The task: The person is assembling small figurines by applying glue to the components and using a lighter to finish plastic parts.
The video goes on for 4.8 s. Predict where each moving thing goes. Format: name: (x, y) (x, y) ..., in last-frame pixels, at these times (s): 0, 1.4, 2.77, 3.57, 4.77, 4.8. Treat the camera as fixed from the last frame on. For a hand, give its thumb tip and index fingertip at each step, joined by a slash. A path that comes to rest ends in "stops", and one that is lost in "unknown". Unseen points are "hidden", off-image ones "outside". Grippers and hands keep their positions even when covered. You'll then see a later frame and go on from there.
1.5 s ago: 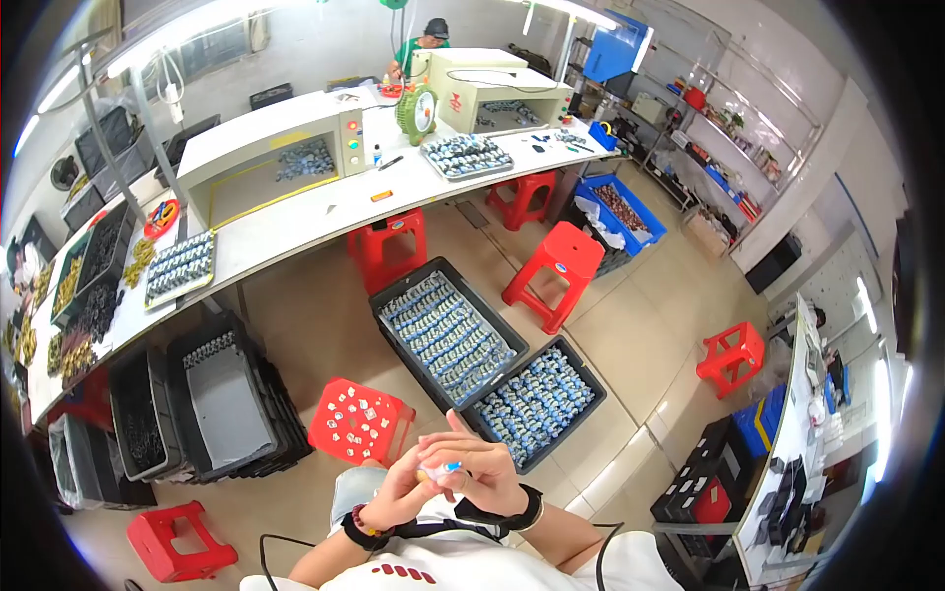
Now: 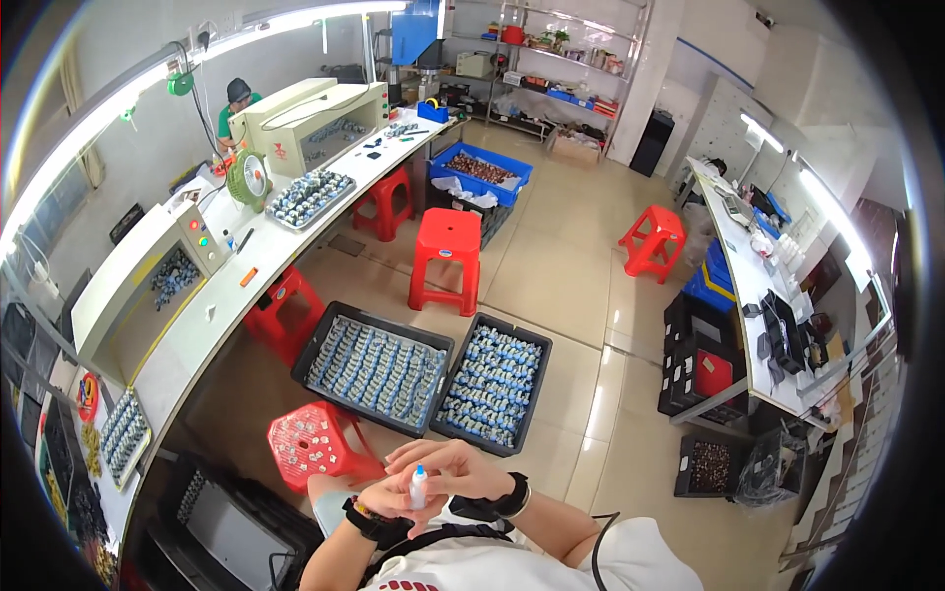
white glue bottle with blue needle tip: (418, 489) (107, 240) (208, 344) (188, 334) (241, 306) (241, 305)
left hand: (403, 487)/(439, 481) (268, 560)/(244, 557) (202, 460)/(181, 449) (207, 427)/(190, 393) (189, 434)/(174, 405) (188, 433)/(174, 404)
right hand: (423, 488)/(404, 484) (111, 233)/(112, 245) (229, 352)/(230, 349) (212, 339)/(217, 334) (251, 320)/(257, 302) (251, 321)/(257, 300)

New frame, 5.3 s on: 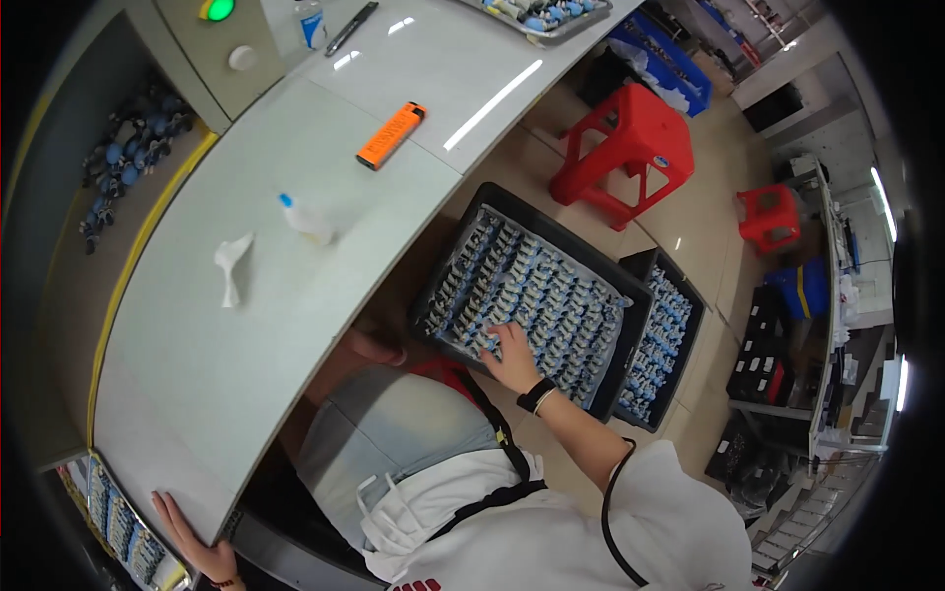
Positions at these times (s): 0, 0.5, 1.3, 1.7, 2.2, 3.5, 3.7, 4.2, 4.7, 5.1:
bunch of blue and grey figurines: (475, 334) (441, 316) (451, 312) (455, 310) (462, 326) (123, 391) (74, 335) (55, 300) stops
left hand: (210, 538)/(164, 495) (206, 540)/(163, 503) (210, 535)/(165, 506) (209, 540)/(167, 505) (218, 535)/(168, 503) (92, 394)/(106, 355) (55, 334)/(68, 321) (54, 300)/(49, 293) (292, 470)/(235, 417) (279, 462)/(235, 410)
right hand: (483, 353)/(490, 329) (439, 334)/(446, 301) (434, 323)/(445, 291) (443, 323)/(466, 299) (474, 321)/(464, 302) (234, 459)/(169, 345) (400, 420)/(334, 358) (483, 310)/(482, 304) (459, 347)/(483, 314) (463, 347)/(485, 309)

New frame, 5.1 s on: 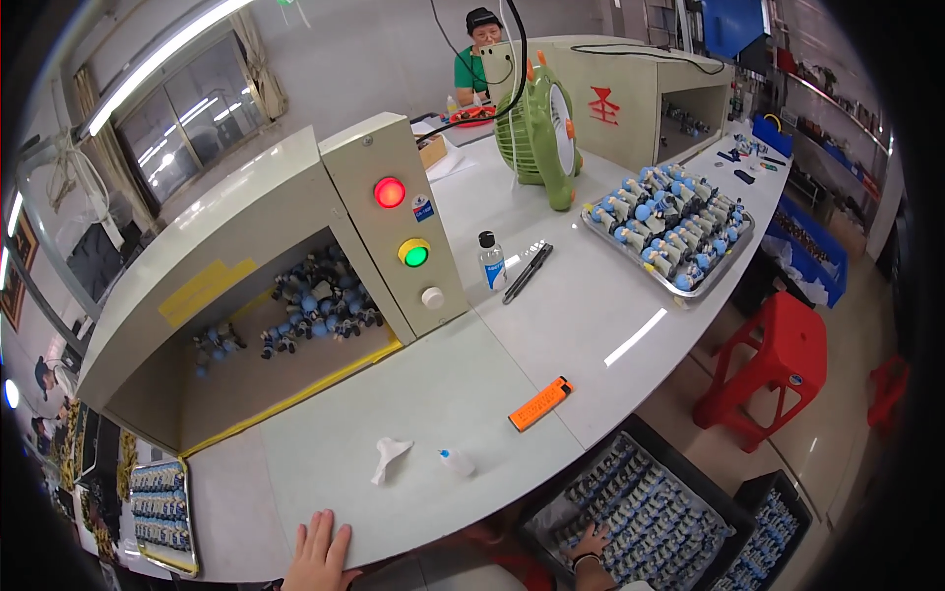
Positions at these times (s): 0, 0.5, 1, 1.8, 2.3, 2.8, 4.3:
bunch of blue and grey figurines: (570, 538) (571, 536) (596, 549) (216, 445) (247, 361) (247, 370) hidden
left hand: (351, 573)/(343, 528) (355, 574)/(346, 528) outside/(346, 543) (220, 428)/(250, 407) (203, 378)/(227, 371) (233, 395)/(223, 371) (322, 568)/(326, 536)
right hand: (559, 551)/(594, 523) (572, 546)/(591, 524) (595, 543)/(631, 512) (223, 471)/(210, 437) (245, 334)/(245, 321) (233, 479)/(229, 449) (564, 507)/(594, 477)

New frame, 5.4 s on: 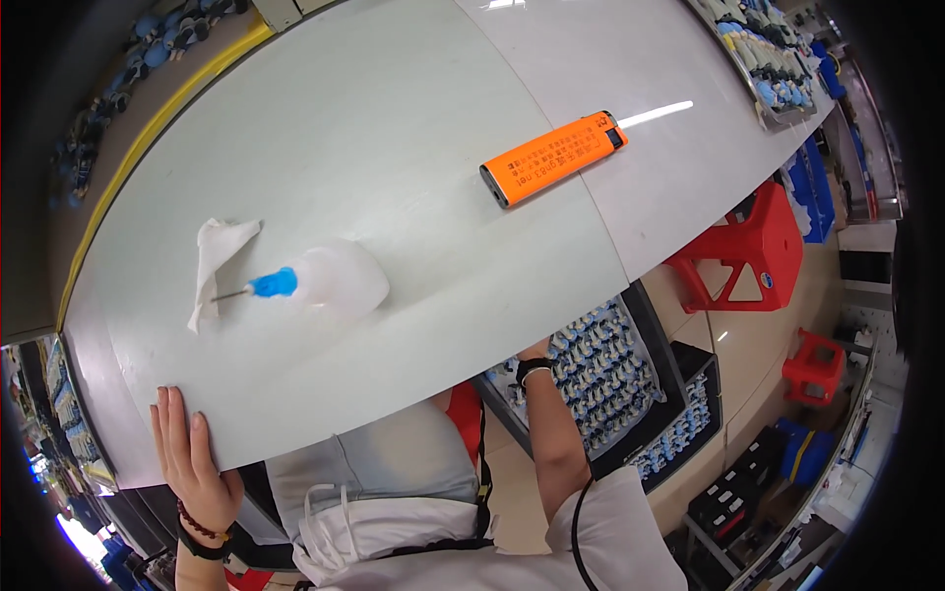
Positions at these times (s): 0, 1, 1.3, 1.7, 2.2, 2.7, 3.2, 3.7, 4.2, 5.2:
bunch of blue and grey figurines: hidden hidden hidden hidden (509, 346) (490, 339) (496, 334) (492, 342) (502, 351) (525, 370)
left hand: (201, 455)/(192, 410) (219, 450)/(153, 400) (217, 443)/(154, 397) (219, 444)/(162, 396) (177, 445)/(139, 401) (175, 447)/(134, 401) (176, 443)/(136, 401) (179, 441)/(135, 405) (185, 435)/(137, 400) (178, 447)/(140, 405)
right hand: (508, 327)/(524, 301) (68, 266)/(40, 203) (84, 207)/(73, 131) (100, 423)/(69, 363) (502, 363)/(548, 326) (474, 340)/(508, 320) (476, 341)/(491, 329) (479, 336)/(490, 332) (481, 332)/(494, 328) (531, 354)/(537, 347)

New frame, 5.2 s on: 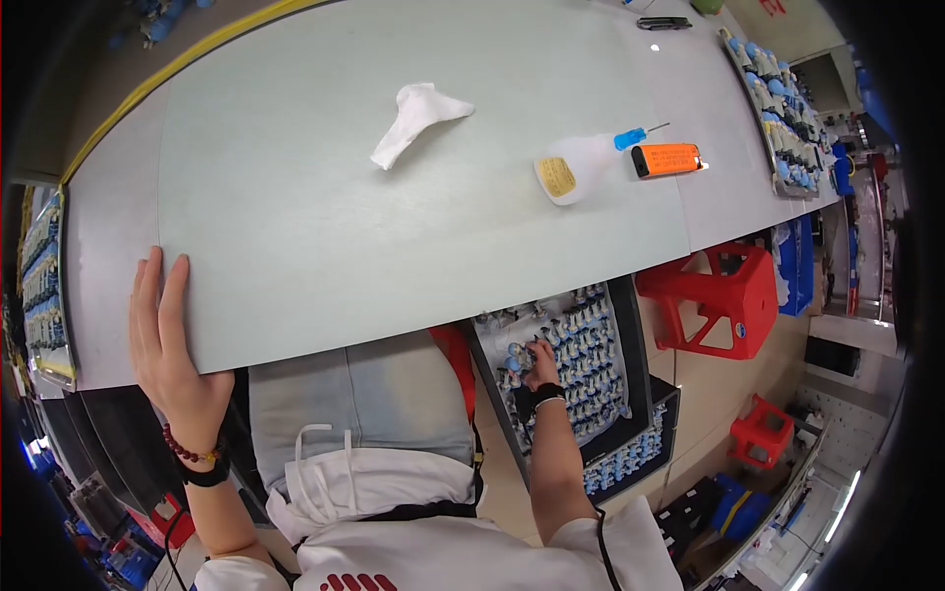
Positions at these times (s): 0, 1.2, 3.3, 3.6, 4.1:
left hand: (193, 332)/(177, 259) (225, 347)/(192, 268) (211, 356)/(186, 270) (215, 354)/(189, 264) (223, 344)/(194, 267)
right hand: (529, 345)/(535, 340) (428, 244)/(445, 228) (457, 299)/(465, 287) (462, 313)/(470, 303) (521, 318)/(518, 319)

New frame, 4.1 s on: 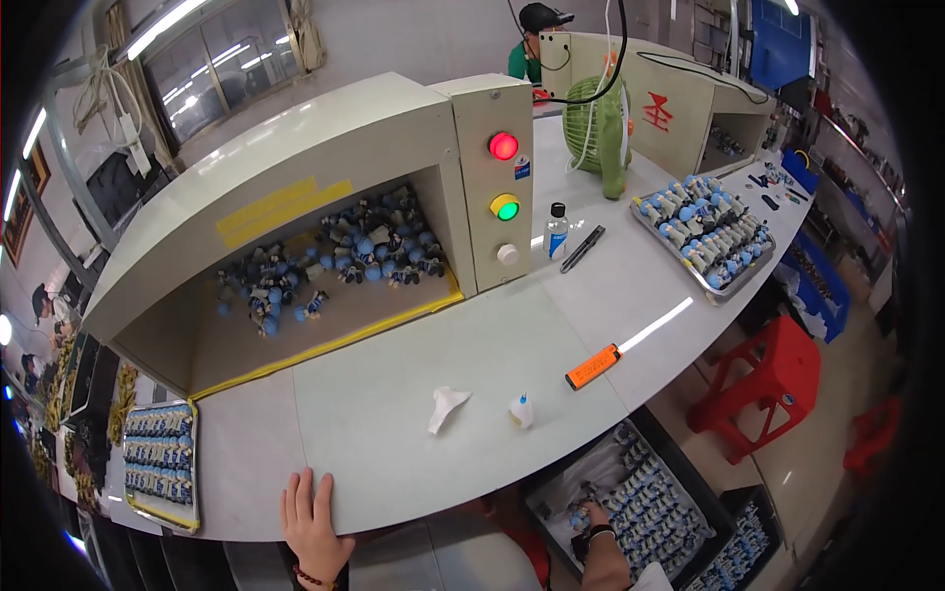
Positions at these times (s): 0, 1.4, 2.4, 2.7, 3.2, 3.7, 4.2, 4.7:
bunch of blue and grey figurines: (582, 508) (276, 282) hidden hidden hidden hidden hidden hidden
bunch of blue and grey figurines: hidden hidden hidden (594, 487) (605, 480) (615, 473) (625, 466) (610, 502)
left hand: (341, 530)/(326, 484) (351, 526)/(347, 486) (321, 510)/(311, 479) (327, 508)/(307, 479) (318, 512)/(298, 482) (315, 512)/(293, 482) (330, 514)/(298, 484) (361, 526)/(332, 485)
right hand: (584, 501)/(584, 503) (275, 306)/(297, 244) (540, 507)/(548, 499) (587, 496)/(597, 486) (626, 457)/(639, 448) (620, 457)/(637, 446) (609, 467)/(620, 457) (602, 514)/(623, 486)

